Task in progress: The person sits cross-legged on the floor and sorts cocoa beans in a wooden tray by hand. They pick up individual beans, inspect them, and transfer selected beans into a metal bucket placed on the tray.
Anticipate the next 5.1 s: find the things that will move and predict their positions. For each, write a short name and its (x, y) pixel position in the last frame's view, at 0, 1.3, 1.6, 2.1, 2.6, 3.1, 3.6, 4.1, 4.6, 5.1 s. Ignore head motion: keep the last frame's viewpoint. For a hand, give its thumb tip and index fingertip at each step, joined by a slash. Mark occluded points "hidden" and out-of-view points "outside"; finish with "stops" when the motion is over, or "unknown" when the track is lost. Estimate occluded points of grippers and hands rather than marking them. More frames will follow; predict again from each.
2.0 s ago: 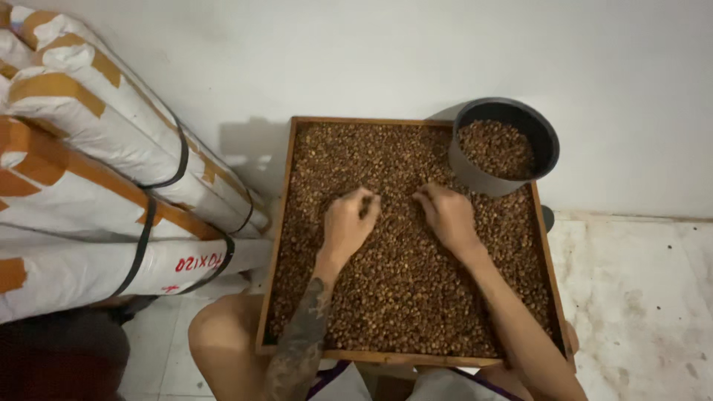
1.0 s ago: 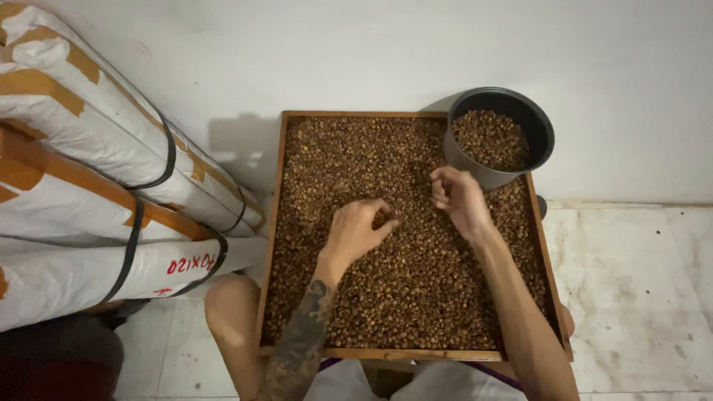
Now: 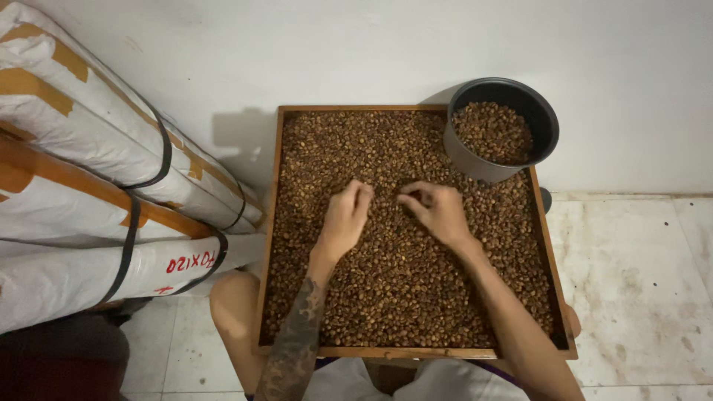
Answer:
left hand: (366, 187)/(372, 200) (411, 204)/(403, 216) (412, 213)/(413, 199) (377, 185)/(381, 174) (383, 198)/(380, 192) (398, 210)/(394, 202) (397, 202)/(398, 194) (401, 203)/(410, 210) (422, 225)/(419, 223) (423, 219)/(420, 214)
right hand: (399, 196)/(402, 192) (409, 180)/(384, 201) (403, 179)/(403, 203) (486, 95)/(481, 95) (449, 208)/(463, 198) (458, 195)/(461, 189) (436, 211)/(440, 204) (447, 206)/(447, 207) (483, 192)/(468, 202) (434, 219)/(439, 217)

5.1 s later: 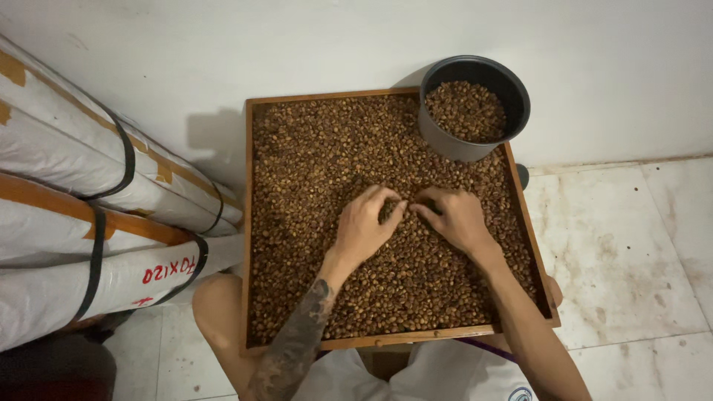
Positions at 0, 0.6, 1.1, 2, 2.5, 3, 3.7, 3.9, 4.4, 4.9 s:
left hand: (401, 205)/(398, 199) (400, 210)/(391, 201) (393, 210)/(381, 210) (401, 223)/(398, 211) (376, 188)/(389, 207) (398, 222)/(392, 208) (397, 212)/(394, 217) (377, 198)/(388, 220) (395, 199)/(387, 216) (443, 243)/(431, 228)
right hand: (413, 204)/(417, 201) (444, 181)/(452, 182) (485, 170)/(483, 177) (450, 191)/(459, 201) (478, 181)/(469, 197) (431, 199)/(434, 196) (466, 171)/(451, 187) (423, 200)/(429, 207) (428, 192)/(423, 207) (419, 189)/(406, 213)

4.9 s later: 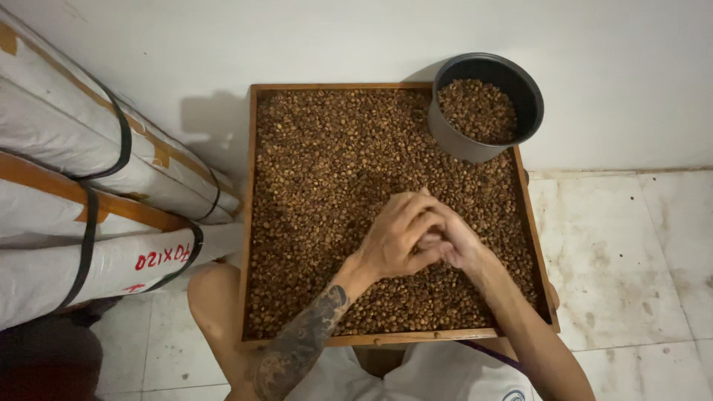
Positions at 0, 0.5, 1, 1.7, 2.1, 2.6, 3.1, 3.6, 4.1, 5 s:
loose brown cocoa beans: (390, 208) (384, 208) (384, 213) (393, 213) (403, 216) (410, 216) (417, 216) (401, 215) (409, 217) (396, 214)
left hand: (454, 247)/(441, 230) (382, 186)/(365, 165) (355, 174)/(322, 148) (487, 244)/(455, 194) (470, 285)/(471, 236) (391, 269)/(376, 206) (384, 186)/(375, 135) (442, 163)/(428, 113) (423, 254)/(424, 226) (353, 170)/(353, 166)
right hand: (427, 189)/(412, 213) (544, 90)/(531, 135) (462, 135)/(459, 157) (457, 162)/(460, 179) (471, 160)/(472, 178) (445, 177)/(457, 168) (373, 265)/(371, 237) (425, 196)/(430, 194) (416, 195)/(425, 162) (389, 204)/(393, 171)

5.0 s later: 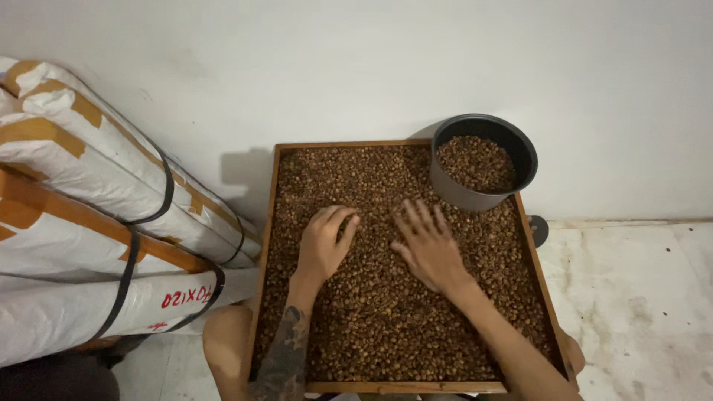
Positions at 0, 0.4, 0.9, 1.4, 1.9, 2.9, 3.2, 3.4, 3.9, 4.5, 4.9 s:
left hand: (355, 216)/(357, 213) (365, 236)/(365, 229) (361, 230)/(367, 227) (373, 230)/(368, 240) (366, 229)/(365, 234) (350, 221)/(355, 237) (359, 224)/(354, 228) (358, 233)/(351, 230) (341, 220)/(346, 236) (332, 216)/(343, 232) (341, 219)/(340, 212)
right hand: (391, 247)/(394, 217) (396, 247)/(396, 239) (408, 233)/(404, 232) (398, 249)/(397, 248) (414, 224)/(412, 241) (398, 242)/(398, 249) (393, 258)/(402, 265) (412, 237)/(413, 247) (383, 261)/(390, 254) (389, 230)/(388, 227) (401, 215)/(394, 217)

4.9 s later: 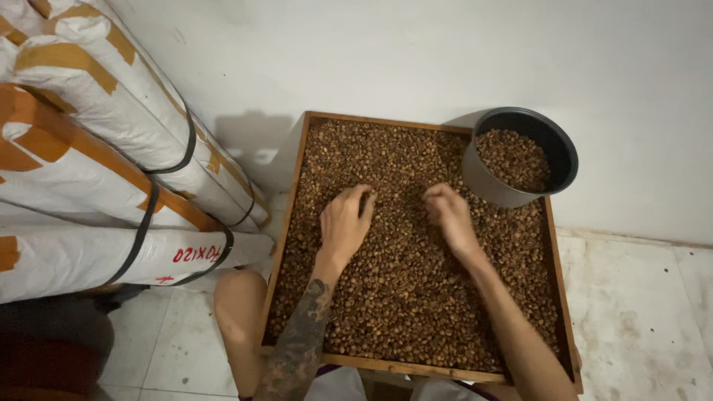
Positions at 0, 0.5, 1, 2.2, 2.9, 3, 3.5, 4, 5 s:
left hand: (372, 196)/(370, 189) (360, 184)/(367, 203) (378, 195)/(376, 194) (400, 197)/(400, 192) (363, 183)/(370, 176) (359, 181)/(367, 176) (338, 176)/(348, 173) (354, 183)/(351, 180) (375, 197)/(370, 193)
right hand: (431, 200)/(423, 202) (402, 195)/(399, 184) (432, 181)/(426, 191) (503, 157)/(484, 184) (468, 270)/(486, 231) (460, 279)/(474, 238) (331, 297)/(332, 254) (400, 220)/(404, 183) (404, 263)/(400, 225)

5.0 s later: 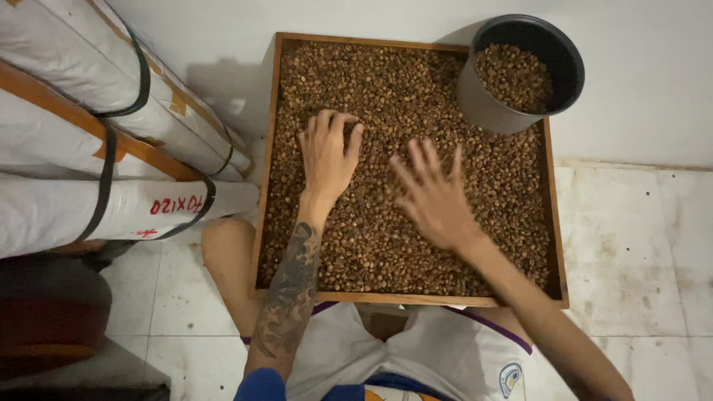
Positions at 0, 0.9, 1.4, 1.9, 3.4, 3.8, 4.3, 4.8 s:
left hand: (359, 126)/(354, 123) (378, 130)/(381, 129) (398, 151)/(394, 144) (390, 136)/(391, 145) (372, 133)/(367, 132) (356, 123)/(371, 139) (391, 146)/(391, 148) (382, 151)/(378, 151)
right hand: (393, 197)/(388, 156) (445, 131)/(440, 132) (420, 159)/(422, 156) (425, 144)/(426, 141) (472, 122)/(458, 128) (403, 161)/(404, 158) (425, 146)/(422, 140) (444, 142)/(438, 137)

